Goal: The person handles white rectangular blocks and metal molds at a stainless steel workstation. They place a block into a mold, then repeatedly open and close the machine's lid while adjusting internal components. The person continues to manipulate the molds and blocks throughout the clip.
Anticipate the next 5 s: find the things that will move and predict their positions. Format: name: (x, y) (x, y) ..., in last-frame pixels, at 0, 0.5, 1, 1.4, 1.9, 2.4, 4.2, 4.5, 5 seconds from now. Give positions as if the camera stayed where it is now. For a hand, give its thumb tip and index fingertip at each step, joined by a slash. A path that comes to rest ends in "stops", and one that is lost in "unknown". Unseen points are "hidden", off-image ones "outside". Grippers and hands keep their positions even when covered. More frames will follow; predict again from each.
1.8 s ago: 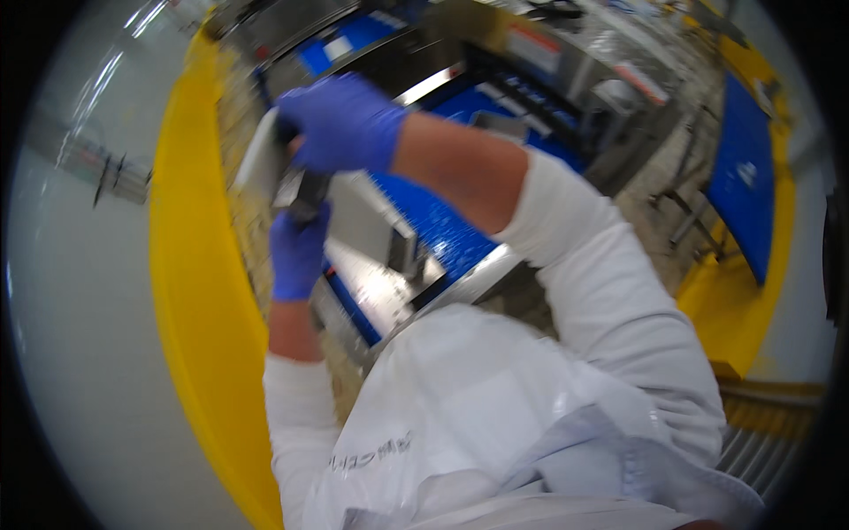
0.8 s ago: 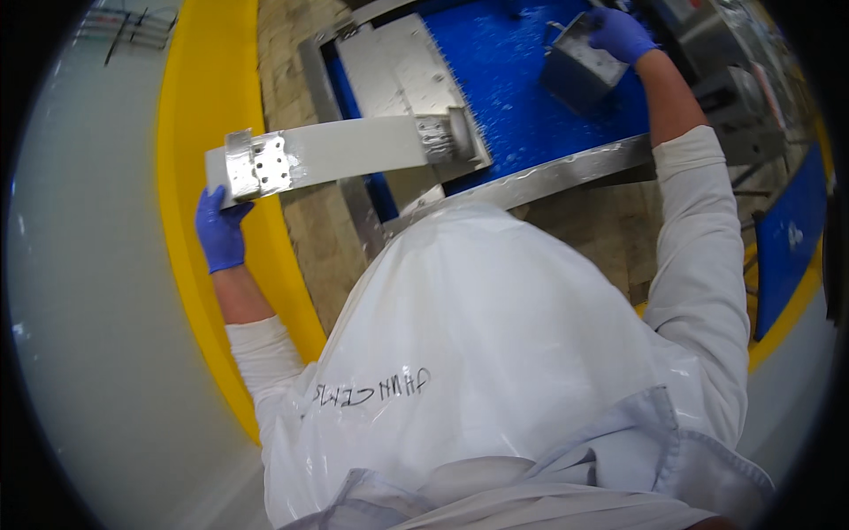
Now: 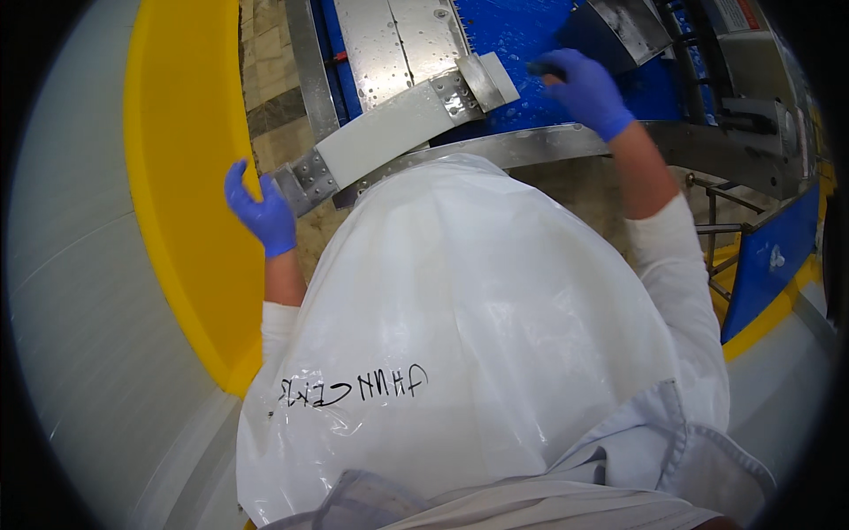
white plastic bar with metal end brackets: (385, 134) (391, 125) (392, 126) (390, 126) (388, 127) (390, 125) (462, 119) (472, 123) (481, 122)
dark green scouring pad: (544, 70) (512, 89) (510, 92) (490, 94) (482, 82) (504, 64) (459, 104) (504, 100) (548, 97)
left hand: (267, 176)/(249, 161) (420, 148)/(413, 100) (420, 150)/(417, 102) unknown
right hand: (547, 81)/(538, 63) (511, 95)/(504, 88) (513, 97)/(507, 88) (496, 99)/(484, 89) (486, 82)/(478, 75) (505, 73)/(502, 65) (469, 107)/(462, 96) (502, 116)/(495, 104) (534, 103)/(534, 99)

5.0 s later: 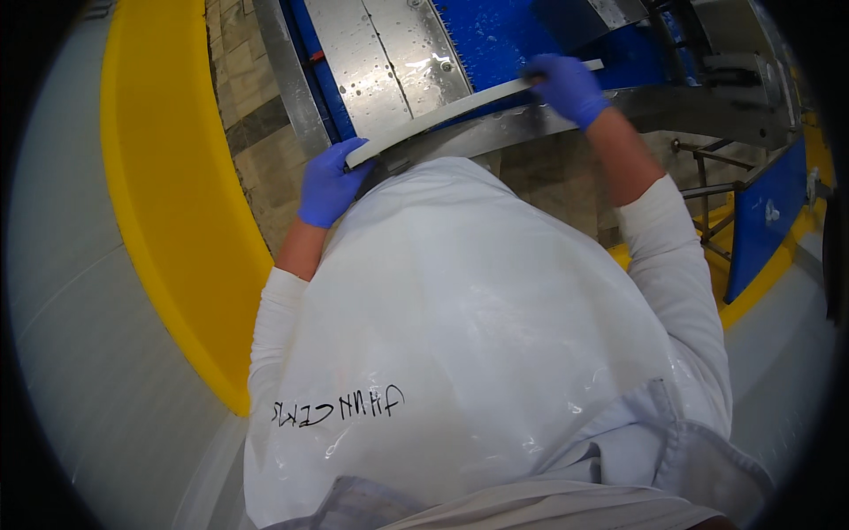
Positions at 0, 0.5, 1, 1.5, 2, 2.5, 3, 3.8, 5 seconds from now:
dark green scouring pad: (531, 77) (562, 69) (631, 36) (558, 61) (397, 132) (328, 124) (247, 48) (220, 7) (266, 2)
left hand: (370, 162)/(364, 144) (368, 161)/(363, 141) (343, 141)/(342, 130) (282, 144)/(287, 155) (285, 259)/(284, 264) (253, 243)/(255, 246) (201, 200)/(204, 204) (165, 81)/(166, 87) outside
right hand: (518, 84)/(517, 80) (566, 68)/(559, 58) (631, 34)/(634, 24) (562, 72)/(566, 61) (403, 134)/(401, 126) (335, 136)/(334, 123) (249, 52)/(249, 46) (220, 10)/(224, 4) (259, 8)/(269, 4)

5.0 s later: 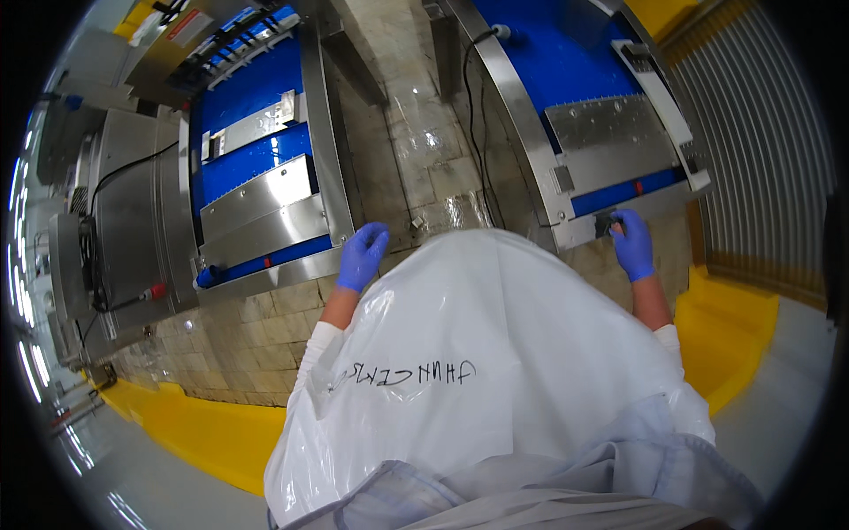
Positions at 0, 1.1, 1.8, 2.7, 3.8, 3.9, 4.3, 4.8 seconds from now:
white plastic bar with metal end brackets: (666, 109) (666, 109) (666, 109) (666, 109) (666, 109) (666, 109) (639, 79) (645, 133)
dark green scouring pad: (606, 223) (607, 192) (567, 75) (594, 24) (603, 51) (622, 54) (664, 119) (656, 173)
square stainless steel container: (588, 16) (588, 16) (588, 16) (596, 22) (600, 52) stops
left hand: (384, 235)/(382, 230) (441, 123)/(441, 120) (401, 51)/(404, 50) outside outside outside outside outside
right hand: (616, 225)/(617, 215) (616, 199)/(620, 192) (570, 78)/(571, 68) (592, 22)/(598, 24) (613, 53)/(617, 54) (631, 55)/(636, 56) (668, 122)/(671, 117) (659, 178)/(667, 175)

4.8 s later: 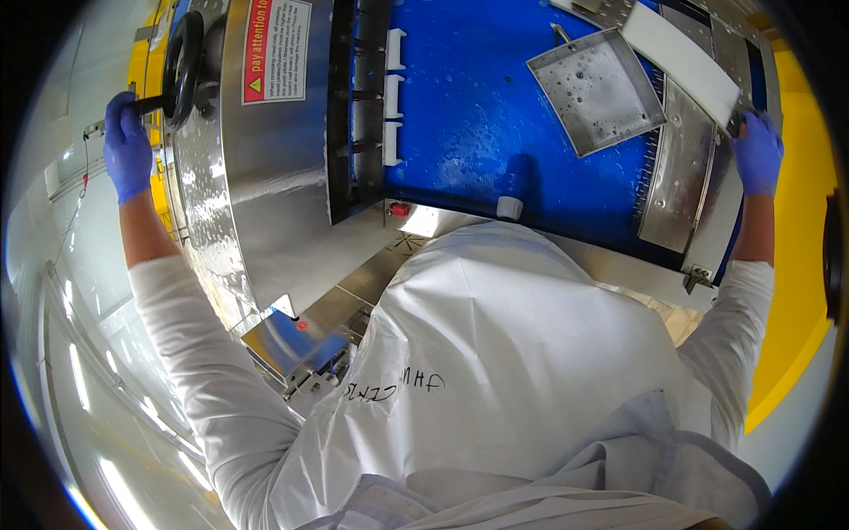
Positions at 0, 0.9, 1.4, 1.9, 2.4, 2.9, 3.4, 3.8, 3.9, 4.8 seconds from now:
white plastic bar with metal end brackets: (681, 64) (715, 103) stops
dark green scouring pad: (738, 123) (702, 97) (587, 121) (575, 111) (579, 106) (581, 95) (361, 64) (374, 58) (375, 57) (411, 43)
left hand: (126, 110)/(129, 101) (134, 94)/(117, 93) (104, 47)/(142, 7) (113, 50)/(135, 33) (120, 49)/(124, 68) (108, 111)/(133, 81) (248, 228)/(213, 211) (251, 229)/(217, 219) (251, 228)/(216, 218) (237, 229)/(209, 222)
right hand: (745, 129)/(747, 112) (710, 108)/(722, 89) (600, 110)/(597, 89) (591, 107)/(585, 88) (594, 112)/(589, 92) (594, 103)/(591, 79) (362, 68)/(364, 56) (334, 68)/(344, 67) (340, 66)/(351, 64) (416, 56)/(406, 39)

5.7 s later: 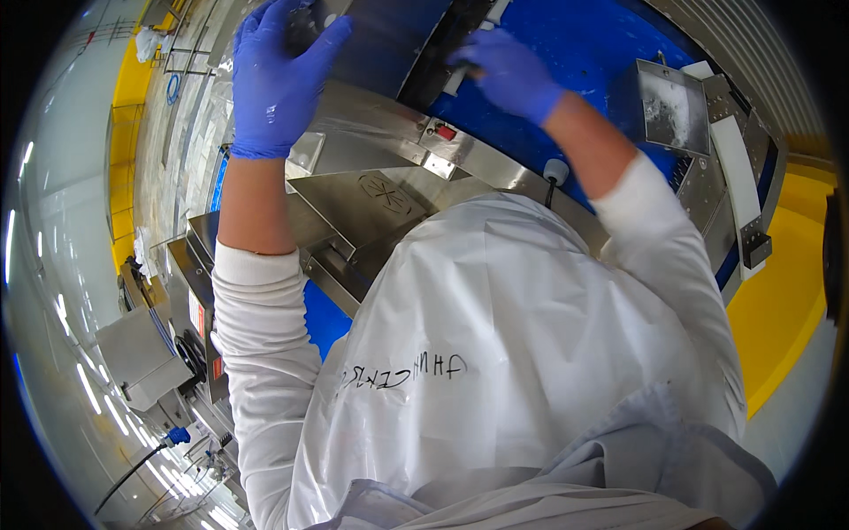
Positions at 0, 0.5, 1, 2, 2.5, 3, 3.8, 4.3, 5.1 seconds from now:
left hand: (348, 24)/(319, 3) (342, 26)/(309, 4) (346, 27)/(318, 8) (332, 33)/(301, 2) (334, 35)/(307, 3) (338, 35)/(311, 6) (345, 39)/(315, 3) (333, 39)/(303, 1) (333, 40)/(302, 2)
right hand: (482, 70)/(460, 56) (432, 92)/(414, 78) (437, 97)/(411, 80) (420, 110)/(399, 91) (419, 117)/(401, 101) (427, 108)/(407, 93) (425, 112)/(405, 97) (418, 102)/(398, 78) (417, 110)/(399, 88)

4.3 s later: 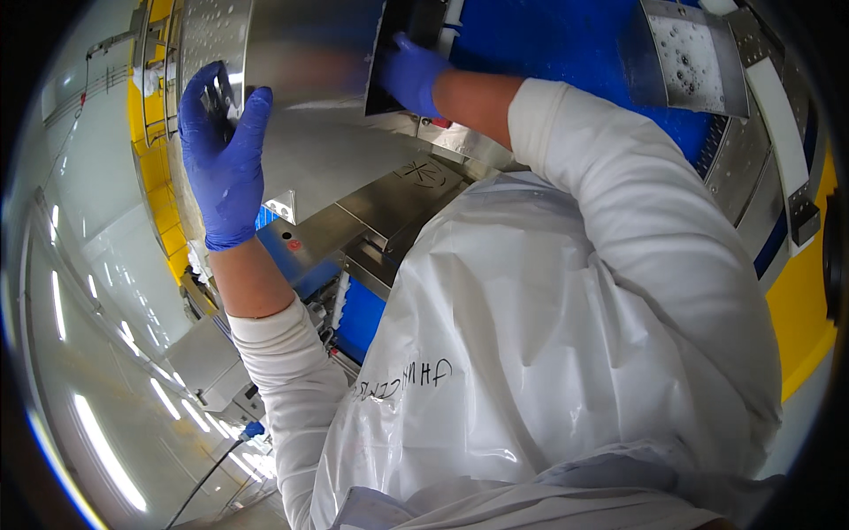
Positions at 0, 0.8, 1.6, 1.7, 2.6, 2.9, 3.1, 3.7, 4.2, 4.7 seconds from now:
right hand: (406, 93)/(378, 72) (407, 103)/(381, 84) (422, 102)/(389, 88) (426, 100)/(390, 86) (417, 104)/(385, 81) (426, 90)/(402, 76) (425, 92)/(412, 79) (431, 75)/(409, 68) (684, 60)/(677, 47) outside

